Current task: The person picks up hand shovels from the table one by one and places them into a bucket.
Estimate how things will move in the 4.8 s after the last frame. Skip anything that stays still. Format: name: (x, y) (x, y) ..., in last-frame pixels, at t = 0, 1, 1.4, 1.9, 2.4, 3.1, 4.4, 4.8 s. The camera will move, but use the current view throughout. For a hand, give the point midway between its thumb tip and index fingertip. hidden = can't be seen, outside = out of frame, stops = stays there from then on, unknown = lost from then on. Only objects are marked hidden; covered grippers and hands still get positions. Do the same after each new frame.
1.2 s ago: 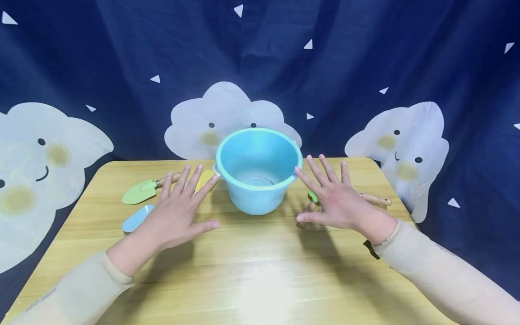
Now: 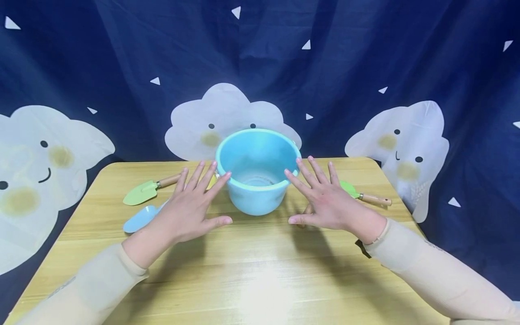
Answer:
left hand: (228, 196) (237, 194) (240, 193) (245, 190) (248, 189) (250, 191) (243, 191) (241, 195)

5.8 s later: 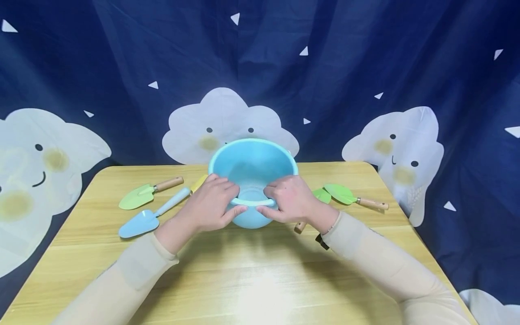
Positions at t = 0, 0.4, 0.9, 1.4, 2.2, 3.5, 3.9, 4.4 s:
left hand: (237, 206) (237, 207) (238, 208) (239, 208) (240, 204) (224, 173) (206, 162) (192, 155)

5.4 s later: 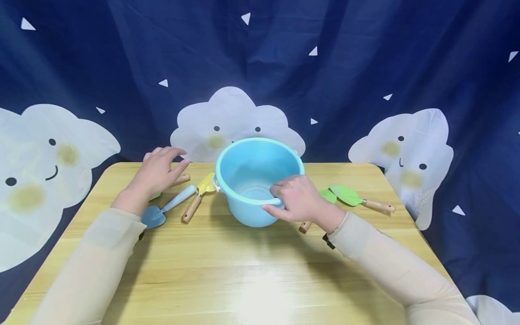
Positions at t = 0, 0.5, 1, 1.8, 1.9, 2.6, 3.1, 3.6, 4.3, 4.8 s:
left hand: (185, 157) (179, 163) (178, 170) (176, 178) stops

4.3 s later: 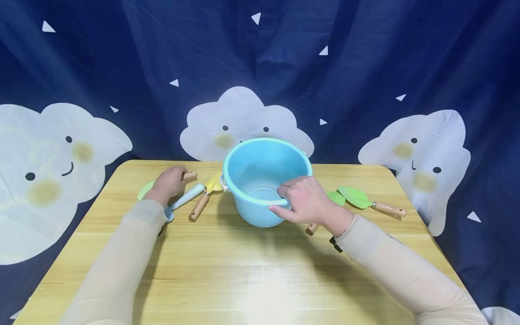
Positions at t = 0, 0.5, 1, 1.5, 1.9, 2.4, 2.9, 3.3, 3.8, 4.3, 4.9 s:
light green shovel with wooden handle: (166, 184) (165, 183) (166, 182) (172, 174) (172, 177) (177, 176) (181, 174) (184, 174) (185, 171) (186, 169) (186, 167)
left hand: (183, 178) (182, 177) (181, 175) (180, 168) (183, 165) (186, 163) (188, 159) (189, 158) (188, 156) (188, 154) (186, 151)

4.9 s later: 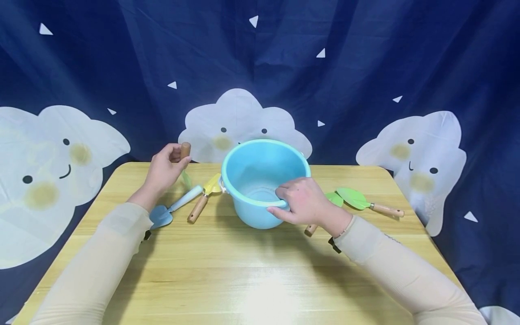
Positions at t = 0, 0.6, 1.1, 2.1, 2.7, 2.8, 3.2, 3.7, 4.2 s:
light green shovel with wooden handle: (184, 169) (184, 164) (187, 160) (196, 158) (195, 155) (194, 153) (196, 150) (197, 143) (203, 130)
left hand: (184, 153) (182, 148) (185, 143) (193, 139) (192, 136) (192, 134) (194, 130) (195, 122) (201, 108)

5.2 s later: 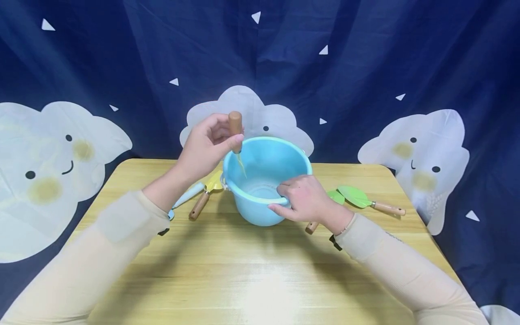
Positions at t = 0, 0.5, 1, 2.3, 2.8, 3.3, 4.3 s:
light green shovel with wooden handle: (238, 152) (250, 165) (259, 174) (273, 181) (278, 181) (276, 181) (264, 181)
left hand: (239, 131) (252, 145) (261, 156) (280, 169) (283, 172) (282, 171) (259, 166)

